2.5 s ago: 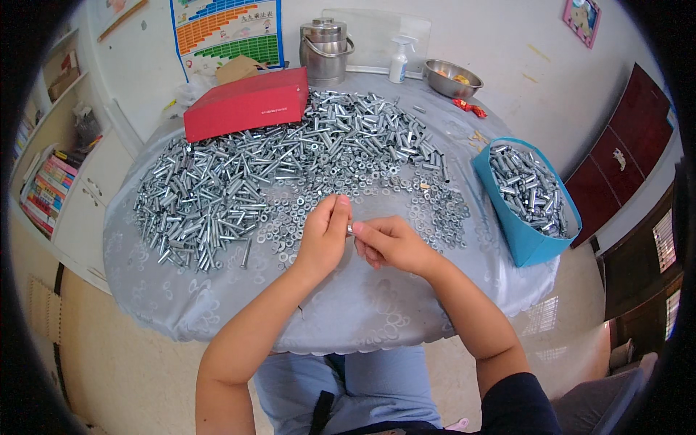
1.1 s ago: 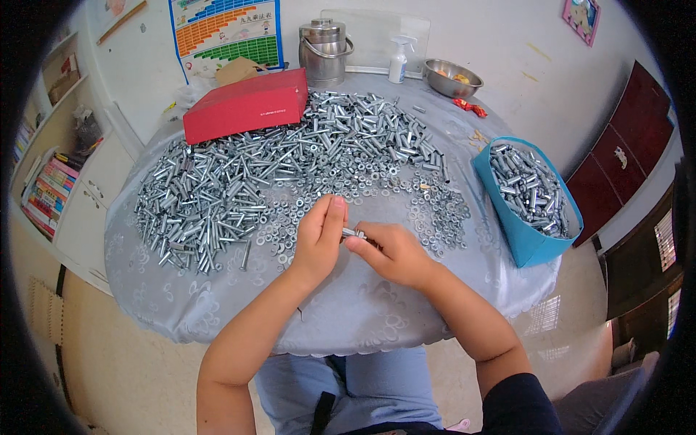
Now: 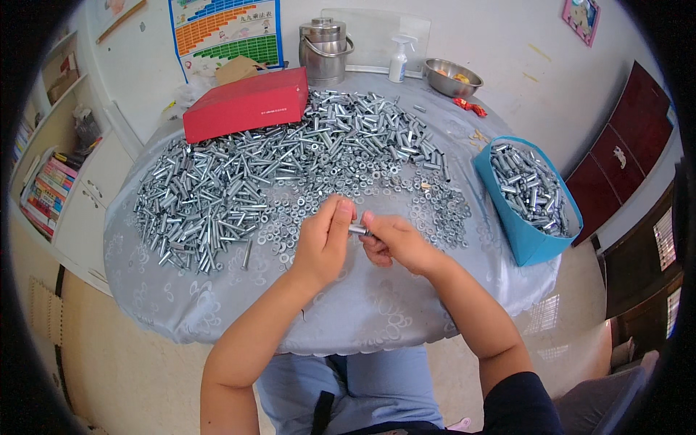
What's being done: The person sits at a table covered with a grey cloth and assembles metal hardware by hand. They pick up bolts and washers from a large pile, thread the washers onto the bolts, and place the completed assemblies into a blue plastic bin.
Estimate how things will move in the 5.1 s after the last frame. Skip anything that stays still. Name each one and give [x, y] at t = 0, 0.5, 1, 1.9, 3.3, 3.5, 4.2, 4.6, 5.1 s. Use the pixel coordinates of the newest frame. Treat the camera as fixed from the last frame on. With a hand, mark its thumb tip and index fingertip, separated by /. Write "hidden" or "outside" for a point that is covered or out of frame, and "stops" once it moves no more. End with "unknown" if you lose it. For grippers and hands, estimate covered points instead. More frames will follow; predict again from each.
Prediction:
assembled silver expansion bolt: [357, 229] [462, 154] hidden hidden hidden hidden hidden hidden hidden
silver threaded bolt: hidden hidden hidden hidden hidden hidden hidden [284, 171] [351, 205]
left hand: [344, 204]/[348, 216] [333, 194]/[347, 207] [335, 195]/[345, 211] [236, 188]/[232, 180] [247, 201]/[255, 191] [254, 200]/[259, 194] [263, 190]/[263, 184] [294, 178]/[289, 165] [339, 195]/[343, 187]
right hand: [367, 210]/[375, 245] [476, 158]/[459, 167] [502, 154]/[493, 151] [441, 177]/[442, 166] [458, 183]/[457, 179] [456, 182]/[456, 178] [460, 192]/[453, 181] [457, 187]/[451, 181] [396, 186]/[388, 181]

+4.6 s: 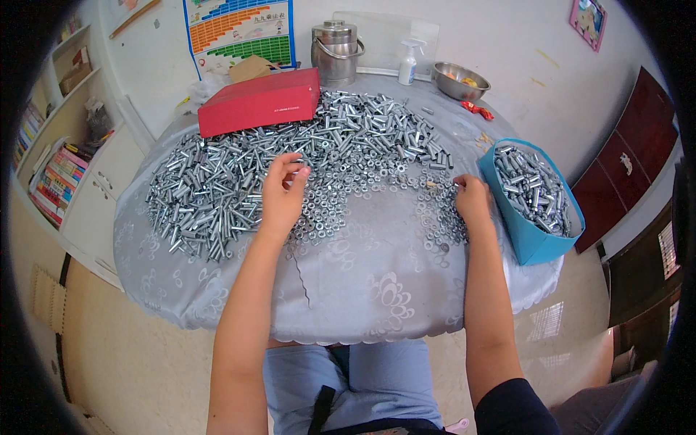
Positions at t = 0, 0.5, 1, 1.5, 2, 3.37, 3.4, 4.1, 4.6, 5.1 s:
silver threaded bolt: [296, 165] [360, 199] [374, 206] [370, 202] [359, 191] [365, 205] [366, 206] [356, 198] [357, 198] [360, 202]
silver metal sleeve: hidden [398, 191] [386, 199] [386, 196] [378, 196] [365, 205] [366, 206] [354, 199] stops
left hand: [306, 172]/[301, 160] [348, 189]/[353, 182] [363, 201]/[369, 193] [359, 198]/[366, 192] [346, 187]/[352, 180] [356, 186]/[355, 221] [359, 188]/[355, 223] [349, 182]/[334, 220] [349, 184]/[339, 220] [354, 186]/[341, 221]
right hand: [463, 188]/[457, 181] [404, 183]/[395, 178] [392, 195]/[380, 191] [395, 193]/[386, 189] [391, 197]/[384, 196] [378, 208]/[379, 204] [378, 209]/[379, 205] [431, 183]/[432, 178] [430, 210]/[424, 195] [428, 209]/[428, 200]

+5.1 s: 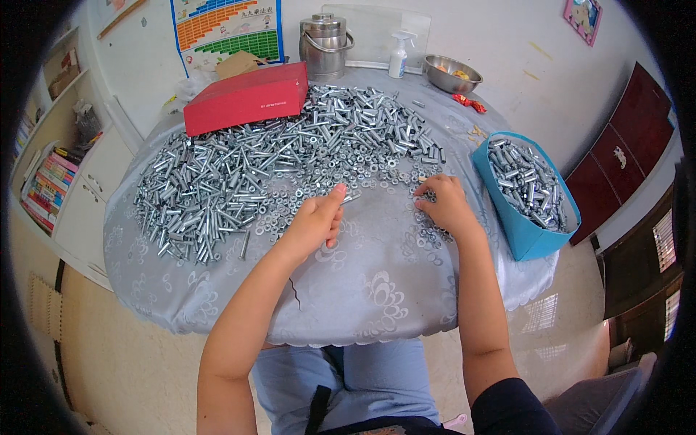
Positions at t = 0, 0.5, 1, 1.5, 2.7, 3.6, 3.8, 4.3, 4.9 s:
silver threaded bolt: [349, 200] [356, 208] [360, 207] [358, 209] [360, 213] [362, 215] [362, 215] [351, 209] [341, 200]
silver metal sleeve: [346, 201] [354, 208] [356, 208] [354, 209] [357, 213] [360, 215] [361, 215] [348, 210] [338, 201]
left hand: [342, 184]/[330, 220] [351, 193]/[335, 226] [354, 195]/[335, 228] [354, 197]/[335, 228] [357, 197]/[333, 230] [358, 198]/[337, 231] [359, 199]/[339, 232] [346, 188]/[327, 225] [335, 181]/[318, 218]
right hand: [420, 205]/[420, 196] [373, 212]/[373, 202] [385, 201]/[382, 197] [427, 196]/[427, 193] [375, 211]/[375, 203] [374, 216]/[369, 212] [370, 219]/[369, 214] [385, 201]/[384, 196] [440, 194]/[437, 181]

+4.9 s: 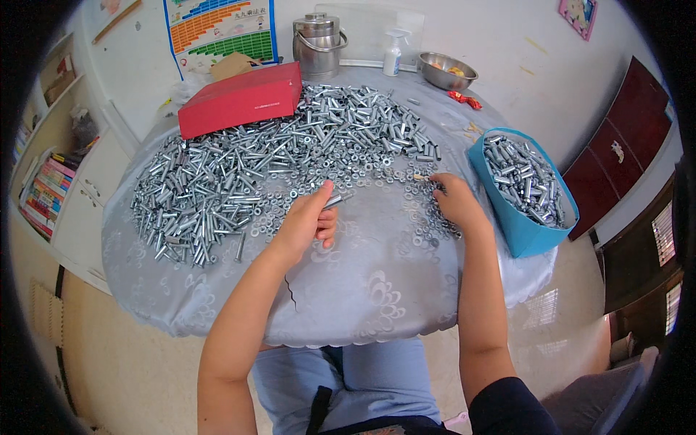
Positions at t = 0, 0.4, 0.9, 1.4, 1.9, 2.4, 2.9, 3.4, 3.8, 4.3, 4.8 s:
silver threaded bolt: [336, 200] [339, 201] [341, 203] [341, 203] [343, 205] [353, 212] [351, 212] [341, 207] [343, 207] [348, 207] [352, 211]
silver metal sleeve: [333, 201] [336, 202] [338, 204] [338, 204] [340, 206] [349, 214] [349, 212] [338, 208] [342, 208] [346, 209] [349, 211]
silver hex nut: hidden hidden hidden hidden hidden hidden hidden hidden [407, 203] [367, 204] [365, 205]
left hand: [329, 180]/[313, 218] [332, 181]/[315, 220] [334, 184]/[317, 221] [335, 184]/[317, 221] [337, 184]/[320, 222] [346, 191]/[331, 228] [347, 194]/[334, 229] [334, 183]/[321, 223] [337, 185]/[322, 224] [343, 188]/[326, 226] [347, 193]/[328, 228]
right hand: [436, 192]/[434, 179] [439, 194]/[437, 184] [435, 194]/[435, 185] [429, 187]/[432, 171] [414, 184]/[416, 167] [373, 218]/[370, 195] [367, 215]/[365, 190] [410, 184]/[408, 174] [408, 210]/[406, 201] [373, 212]/[368, 199] [371, 212]/[366, 201]

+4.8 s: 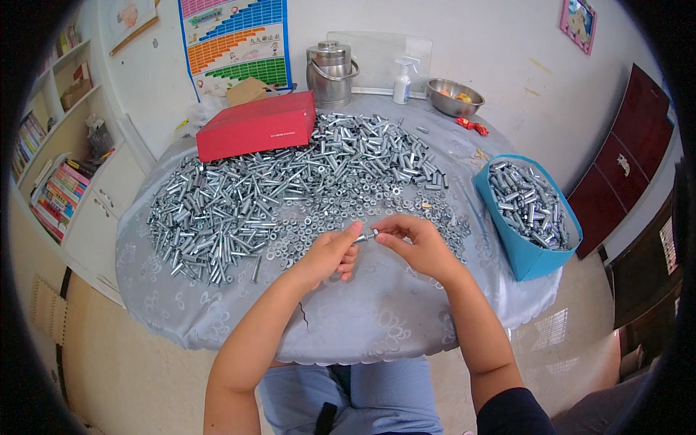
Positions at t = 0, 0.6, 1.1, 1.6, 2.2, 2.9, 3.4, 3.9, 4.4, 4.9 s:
silver threaded bolt: [362, 238] [362, 245] [364, 248] [364, 249] [362, 248] [368, 252] [363, 254] [366, 246] hidden hidden
silver metal sleeve: [360, 238] [361, 245] [363, 248] [364, 249] [362, 248] [367, 252] [363, 254] hidden hidden hidden
silver hex nut: [375, 233] [374, 243] [374, 248] hidden hidden [378, 252] hidden hidden hidden hidden
left hand: [358, 222]/[340, 254] [356, 226]/[345, 259] [359, 228]/[348, 262] [361, 230]/[349, 263] [361, 229]/[347, 261] [366, 234]/[351, 267] [364, 233]/[350, 267] [363, 235]/[353, 250] [323, 204]/[335, 237] [308, 199]/[325, 229]
right hand: [380, 240]/[376, 229] [374, 246]/[375, 249] [373, 249]/[375, 250] [373, 254]/[375, 253] [371, 253]/[378, 263] [370, 254]/[385, 272] [369, 252]/[383, 274] [371, 241]/[383, 266] [543, 183]/[531, 168] [504, 175]/[496, 173]

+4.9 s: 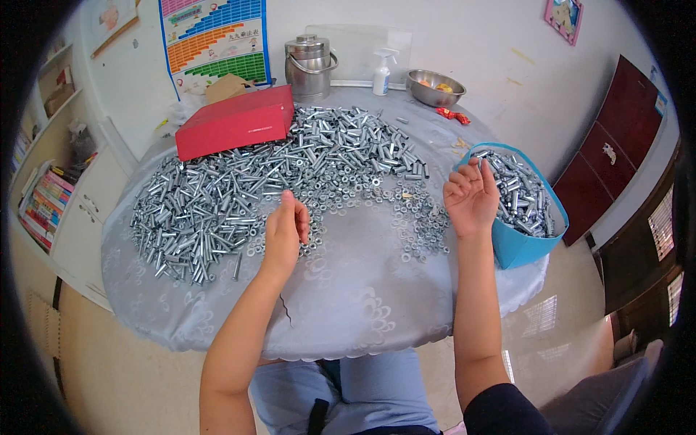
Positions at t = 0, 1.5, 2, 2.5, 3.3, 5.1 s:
silver metal sleeve: hidden hidden [416, 185] [418, 186] [420, 186] [359, 223]
left hand: [285, 192]/[303, 223] [252, 212]/[253, 196] [251, 208]/[253, 199] [259, 209]/[256, 193] [264, 209]/[257, 201] [335, 224]/[338, 226]
right hand: [485, 162]/[477, 160] [405, 192]/[413, 176] [414, 191]/[416, 182] [415, 192]/[416, 183] [416, 190]/[418, 182] [357, 232]/[356, 218]

